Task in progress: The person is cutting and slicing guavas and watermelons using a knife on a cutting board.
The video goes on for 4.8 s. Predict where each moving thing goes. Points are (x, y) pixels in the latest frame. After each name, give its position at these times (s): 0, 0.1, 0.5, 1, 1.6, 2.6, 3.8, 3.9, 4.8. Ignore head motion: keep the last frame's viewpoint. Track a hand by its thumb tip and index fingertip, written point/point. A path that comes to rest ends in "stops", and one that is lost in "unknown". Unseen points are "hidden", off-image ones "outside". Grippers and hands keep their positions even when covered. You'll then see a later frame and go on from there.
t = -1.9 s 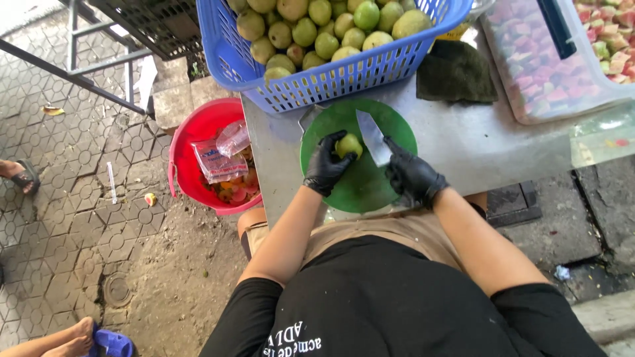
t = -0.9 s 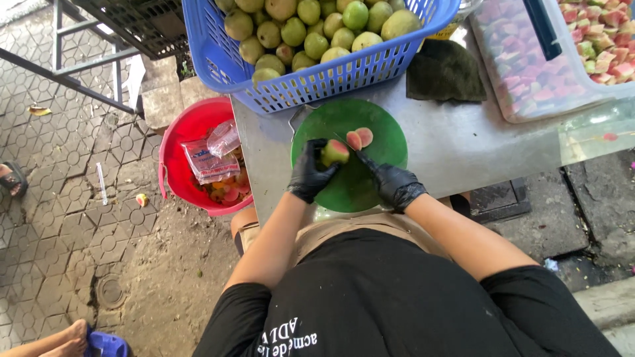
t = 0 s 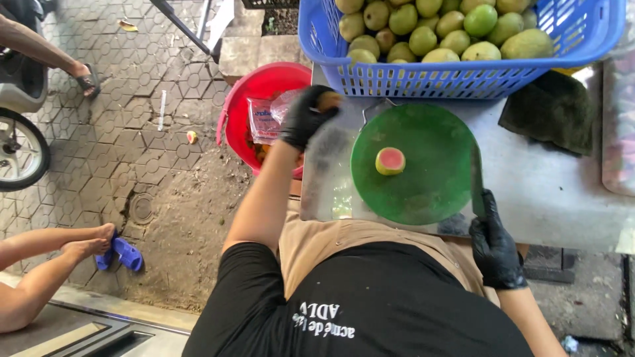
kitchen knife: (477, 186) (453, 174) (409, 169) (386, 147) (391, 159) (391, 157) (403, 165) (405, 166) (400, 155)
small green guava: (390, 161) (390, 161) (385, 151) (381, 148) (380, 153) (376, 154) (384, 157) (382, 158) (387, 151)
thin guava end slices: (328, 100) (295, 99) hidden hidden hidden hidden hidden hidden hidden
left hand: (339, 111)/(332, 93) (322, 115)/(291, 78) (377, 151)/(372, 148) (374, 152)/(370, 154) (375, 156)/(369, 156) (380, 175)/(363, 123) (386, 170)/(396, 148) (382, 173)/(395, 149) (385, 164)/(383, 140)
right hand: (475, 228)/(488, 194) (455, 216)/(464, 183) (423, 198)/(424, 179) (401, 174)/(401, 158) (409, 196)/(400, 159) (411, 194)/(404, 160) (433, 187)/(411, 164) (447, 191)/(425, 168) (418, 188)/(410, 155)

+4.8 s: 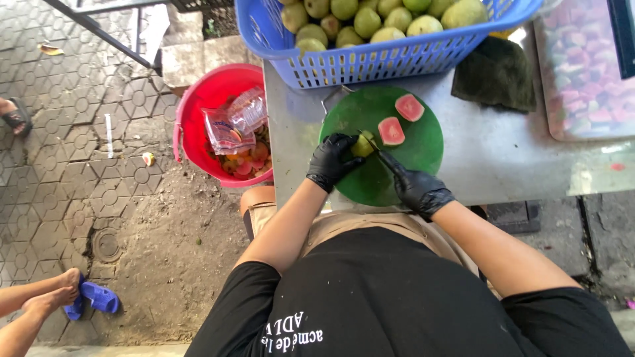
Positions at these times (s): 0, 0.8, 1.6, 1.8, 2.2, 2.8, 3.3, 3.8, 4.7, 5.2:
kitchen knife: (375, 147) (371, 152) (399, 145) (414, 143) (445, 150) (449, 160) (441, 170) (375, 162) (368, 142) (400, 132)
pink guava slice: (391, 131) (391, 131) (391, 131) (391, 131) (391, 131) (397, 131) (406, 116) (330, 139) (362, 140) (365, 139)
diced guava pieces: hidden hidden (382, 135) (398, 130) (433, 127) hidden hidden (396, 121) stops
left hand: (362, 158)/(356, 134) (356, 157)/(346, 142) (386, 163)/(367, 106) (392, 162)/(380, 109) (422, 167)/(410, 104) (398, 154)/(401, 115) (412, 135)/(416, 96) (337, 153)/(325, 119) (361, 160)/(345, 137) (361, 155)/(373, 125)
right hand: (398, 177)/(384, 146) (396, 186)/(381, 153) (424, 179)/(400, 155) (436, 181)/(416, 156) (462, 185)/(442, 161) (474, 215)/(471, 186) (466, 214)/(461, 187) (402, 192)/(391, 168) (388, 176)/(379, 146) (415, 173)/(414, 140)

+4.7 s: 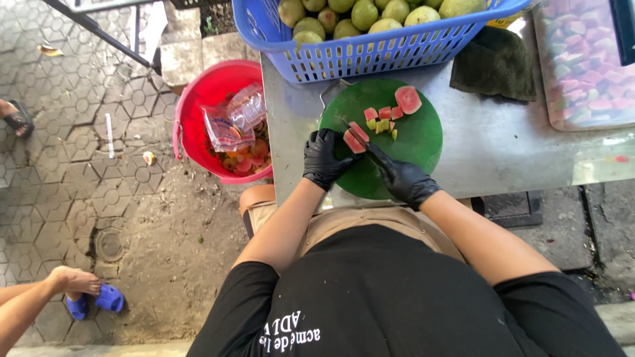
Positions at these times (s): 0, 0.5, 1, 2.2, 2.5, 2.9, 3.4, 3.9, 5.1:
kitchen knife: (361, 140) (393, 130) (379, 146) (385, 131) (408, 140) (445, 159) (446, 159) (370, 144) (361, 139)
pink guava slice with rind: (408, 99) (408, 99) (408, 99) (408, 99) (408, 99) (408, 99) (395, 88) (349, 144) (350, 142)
pink guava slice: (355, 138) (358, 137) (357, 135) (365, 123) hidden hidden hidden hidden hidden
diced guava pieces: (383, 120) (383, 120) (383, 120) (383, 120) (397, 111) (398, 108) (386, 117) stops
left hand: (355, 158)/(338, 135) (355, 153)/(366, 122) (358, 154)/(344, 133) (363, 139)/(352, 122) (367, 133)/(357, 112) (402, 169)/(412, 127) (399, 84)/(398, 80) (339, 137)/(337, 126) (351, 156)/(334, 134)
right hand: (382, 173)/(372, 143) (408, 170)/(407, 138) (403, 181)/(389, 145) (411, 173)/(401, 149) (416, 189)/(411, 152) (470, 195)/(449, 174) (468, 206)/(462, 173) (401, 186)/(391, 156) (389, 178)/(379, 155)

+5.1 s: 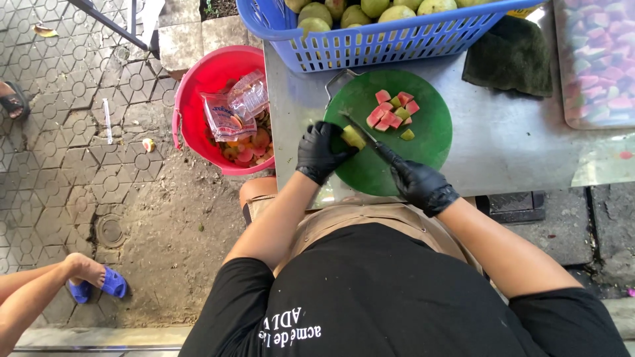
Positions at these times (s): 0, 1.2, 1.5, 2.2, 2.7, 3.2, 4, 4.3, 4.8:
kitchen knife: (365, 135) (369, 140) (371, 144) (413, 127) (431, 138) (486, 139) (488, 145) (491, 154) (383, 130)
large yellow-green guava: outside outside outside outside outside outside outside outside (354, 137)
diced guava pieces: (393, 111) (393, 111) (393, 111) (385, 105) (377, 107) (385, 101) stops
left hand: (354, 152)/(338, 129) (351, 153)/(340, 137) (350, 150)/(338, 139) (378, 135)/(361, 93) (397, 171)/(416, 124) outside outside (431, 36)/outside (360, 145)/(349, 119)
right hand: (393, 175)/(383, 151) (399, 188)/(387, 146) (397, 181)/(382, 147) (434, 168)/(414, 140) (451, 170)/(429, 147) (501, 197)/(498, 164) (500, 199)/(506, 163) (488, 200)/(502, 162) (408, 177)/(401, 140)

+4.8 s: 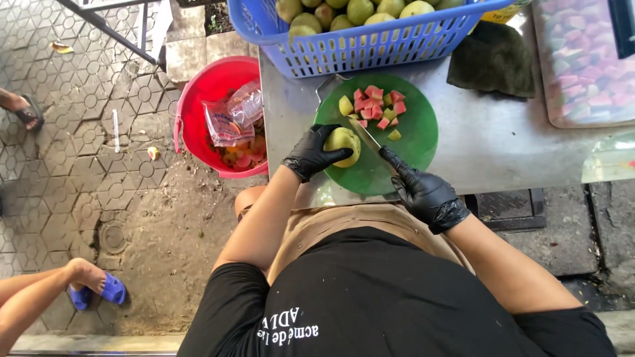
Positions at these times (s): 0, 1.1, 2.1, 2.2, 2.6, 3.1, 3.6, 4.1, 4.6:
kitchen knife: (369, 140) (358, 156) (377, 148) (373, 151) (356, 157) (350, 155) (348, 154) (360, 165) (330, 168)
large yellow-green guava: (342, 147) (333, 150) (336, 151) (336, 150) (337, 151) (336, 152) (335, 151) (318, 155) (319, 155)
left hand: (348, 155)/(338, 130) (340, 166)/(321, 140) (339, 171)/(350, 147) (353, 173)/(350, 152) (345, 169)/(325, 136) (353, 168)/(320, 143) (351, 167)/(319, 145) (319, 164)/(309, 140) (333, 176)/(318, 134)
right hand: (396, 185)/(386, 149) (378, 180)/(384, 176) (399, 182)/(395, 144) (397, 183)/(389, 146) (383, 188)/(366, 152) (384, 186)/(361, 155) (384, 186)/(357, 154) (383, 190)/(376, 155) (374, 199)/(352, 171)

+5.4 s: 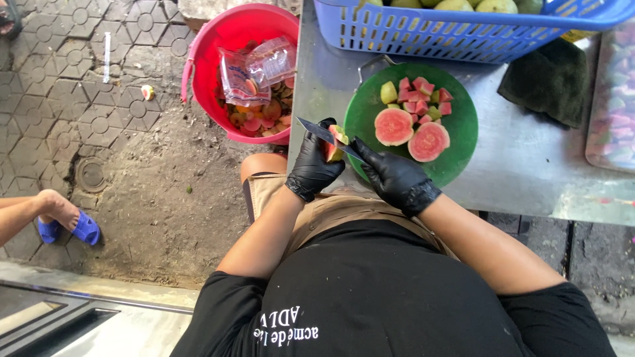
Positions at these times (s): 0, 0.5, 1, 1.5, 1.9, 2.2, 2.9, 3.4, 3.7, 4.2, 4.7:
kitchen knife: (335, 142) (288, 58) (257, 13) (247, 131) (228, 120) (241, 117) (239, 33) (238, 65) (243, 105) (231, 85) (232, 62)
large yellow-green guava: (335, 143) (289, 125) (263, 92) (271, 98) (274, 96) (272, 100) (259, 113) (252, 92) (255, 84) (241, 101) (255, 99)
left hand: (343, 162)/(335, 124) (300, 145)/(296, 111) (231, 94)/(251, 80) (243, 96)/(260, 82) (248, 96)/(262, 85) (254, 103)/(265, 93) (233, 102)/(266, 98) (233, 102)/(257, 85) (236, 100)/(253, 77) (237, 108)/(249, 82) (252, 109)/(254, 82)
right hand: (369, 172)/(355, 138) (314, 88)/(307, 92) (272, 30)/(263, 29) (297, 154)/(264, 119) (278, 140)/(250, 92) (285, 136)/(261, 89) (260, 42)/(265, 59) (271, 98)/(260, 61) (280, 137)/(267, 93) (266, 119)/(258, 71) (263, 88)/(257, 66)

